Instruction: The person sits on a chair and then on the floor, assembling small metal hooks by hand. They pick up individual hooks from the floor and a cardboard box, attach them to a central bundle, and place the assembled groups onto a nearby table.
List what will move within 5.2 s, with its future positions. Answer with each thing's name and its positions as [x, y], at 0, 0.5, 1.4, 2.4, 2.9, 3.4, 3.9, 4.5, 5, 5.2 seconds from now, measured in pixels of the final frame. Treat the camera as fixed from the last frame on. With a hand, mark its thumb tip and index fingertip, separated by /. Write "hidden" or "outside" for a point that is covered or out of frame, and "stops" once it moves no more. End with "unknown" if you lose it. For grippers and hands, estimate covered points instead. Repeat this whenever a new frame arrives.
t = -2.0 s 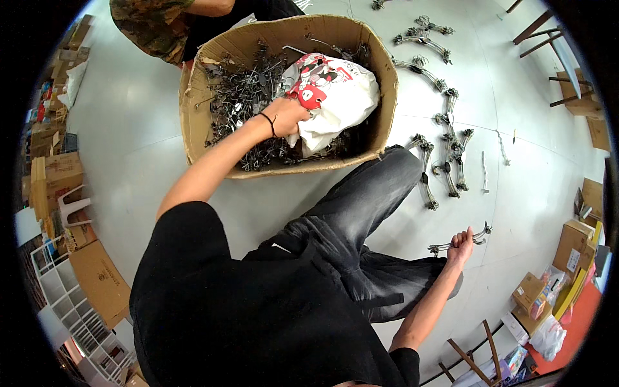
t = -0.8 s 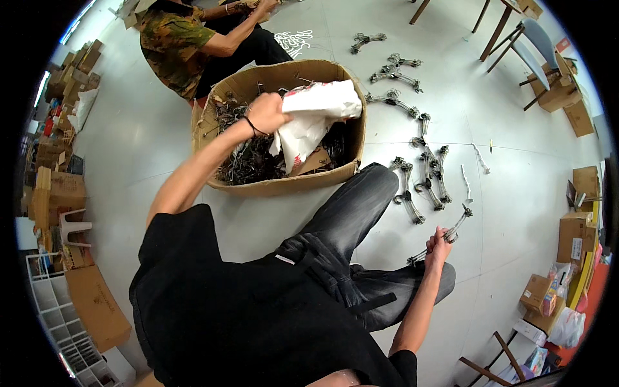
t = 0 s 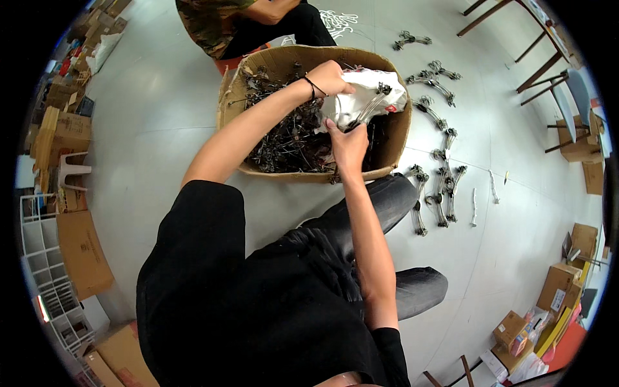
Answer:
white bag with red cartoon print: [366, 97] [355, 99] [367, 112] [369, 116] [367, 119] [379, 112] [399, 70] [408, 117] [428, 83] [456, 38]
bundle of metal clip hangers: [358, 124] [355, 125] [370, 143] [371, 153] [370, 154] [377, 140] [425, 120] [425, 153] [433, 139] [478, 130]
tangled pile of metal hangers: [288, 140] [288, 140] [284, 135] [288, 130] [287, 132] [290, 126] [310, 156] [327, 173] [316, 162] [312, 169]
large open cardboard box: [313, 114] [313, 114] [313, 114] [313, 114] [313, 114] [313, 114] [330, 144] [339, 146] [348, 146] [363, 148]
left hand: [353, 92]/[338, 90] [312, 103]/[320, 90] [295, 100]/[296, 104] [309, 122]/[313, 113] [303, 125]/[308, 118] [306, 121]/[307, 114] [333, 121]/[320, 112] [349, 151]/[345, 138] [328, 136]/[332, 121] [325, 128]/[328, 112]
right hand: [330, 122]/[349, 126] [345, 127]/[351, 120] [358, 143]/[364, 138] [359, 154]/[364, 152] [354, 157]/[362, 154] [359, 145]/[363, 143] [412, 117]/[421, 116] [419, 156]/[423, 154] [421, 142]/[430, 138] [453, 115]/[470, 127]

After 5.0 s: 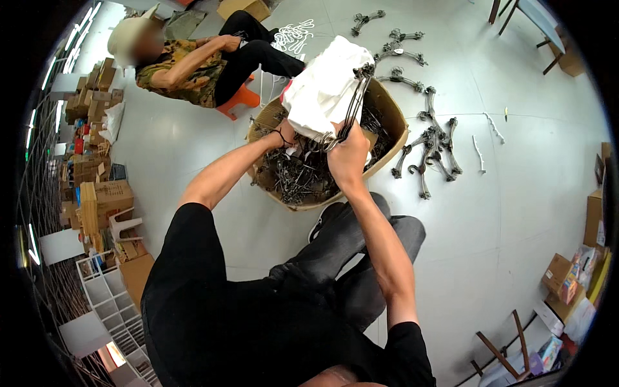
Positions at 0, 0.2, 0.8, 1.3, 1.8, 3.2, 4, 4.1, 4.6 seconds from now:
white bag with red cartoon print: [325, 89] [296, 65] [236, 11] [316, 95] [336, 109] [366, 135] [365, 135] [364, 137] [340, 130]
bundle of metal clip hangers: [346, 126] [334, 119] [308, 90] [350, 148] [372, 155] [404, 183] [400, 195] [398, 193] [372, 166]
tangled pile of metal hangers: [302, 164] [288, 170] [258, 184] [291, 167] [275, 150] [287, 153] stops
large open cardboard box: [327, 143] [328, 141] [317, 143] [320, 156] [282, 134] [280, 128] stops
left hand: [307, 142]/[308, 129] [296, 140]/[296, 127] [285, 153]/[287, 141] [302, 165]/[301, 159] [308, 161]/[303, 160] [276, 171]/[280, 156] [310, 153]/[309, 155] [315, 140]/[318, 150] [312, 151]/[320, 166]
right hand: [338, 132]/[342, 127] [312, 120]/[323, 122] [269, 119]/[263, 97] [337, 160]/[341, 151] [339, 154]/[358, 153] [391, 170]/[400, 165] [393, 167]/[401, 162] [392, 168]/[401, 163] [357, 177]/[361, 167]

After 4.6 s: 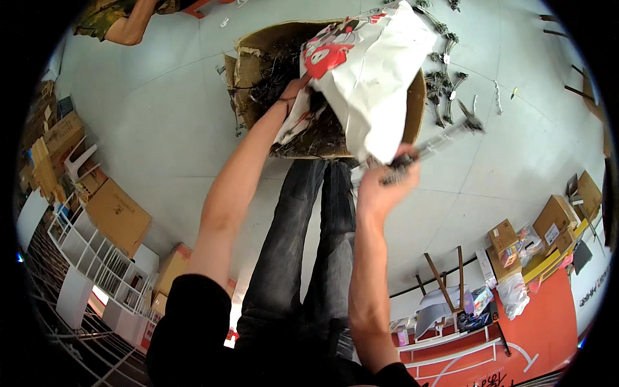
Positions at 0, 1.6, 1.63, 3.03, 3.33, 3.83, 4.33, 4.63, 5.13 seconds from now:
white bag with red cartoon print: [366, 77] [431, 181] [421, 175] [413, 118] [413, 114] [415, 113] [412, 104] [407, 66] [395, 60]
bundle of metal clip hangers: [406, 162] hidden hidden [436, 188] [432, 194] [343, 223] [285, 210] [297, 200] [262, 213]
left hand: [310, 71]/[314, 87] [341, 126]/[330, 145] [340, 123]/[330, 143] [351, 113]/[346, 105] [322, 133]/[329, 122] [355, 211]/[356, 232] [290, 184]/[291, 198] [300, 173]/[303, 187] [259, 195]/[265, 205]
right hand: [386, 165]/[394, 156] [409, 255]/[410, 238] [407, 254]/[409, 237] [433, 170]/[441, 165] [425, 180]/[426, 183] [337, 249]/[351, 225] [427, 121]/[436, 126] [463, 57]/[457, 67] [353, 114]/[349, 102]

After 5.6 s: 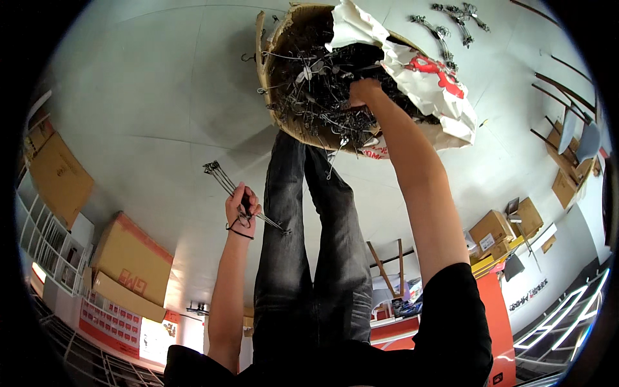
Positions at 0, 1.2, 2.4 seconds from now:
white bag with red cartoon print: [426, 82] [416, 93] [431, 117]
bundle of metal clip hangers: [244, 199] [253, 214] [226, 253]
large open cardboard box: [340, 82] [340, 82] [325, 77]
left hand: [241, 184]/[248, 194] [248, 199]/[258, 209] [217, 242]/[227, 249]
right hand: [357, 100]/[359, 95] [357, 118]/[357, 112] [371, 148]/[384, 146]

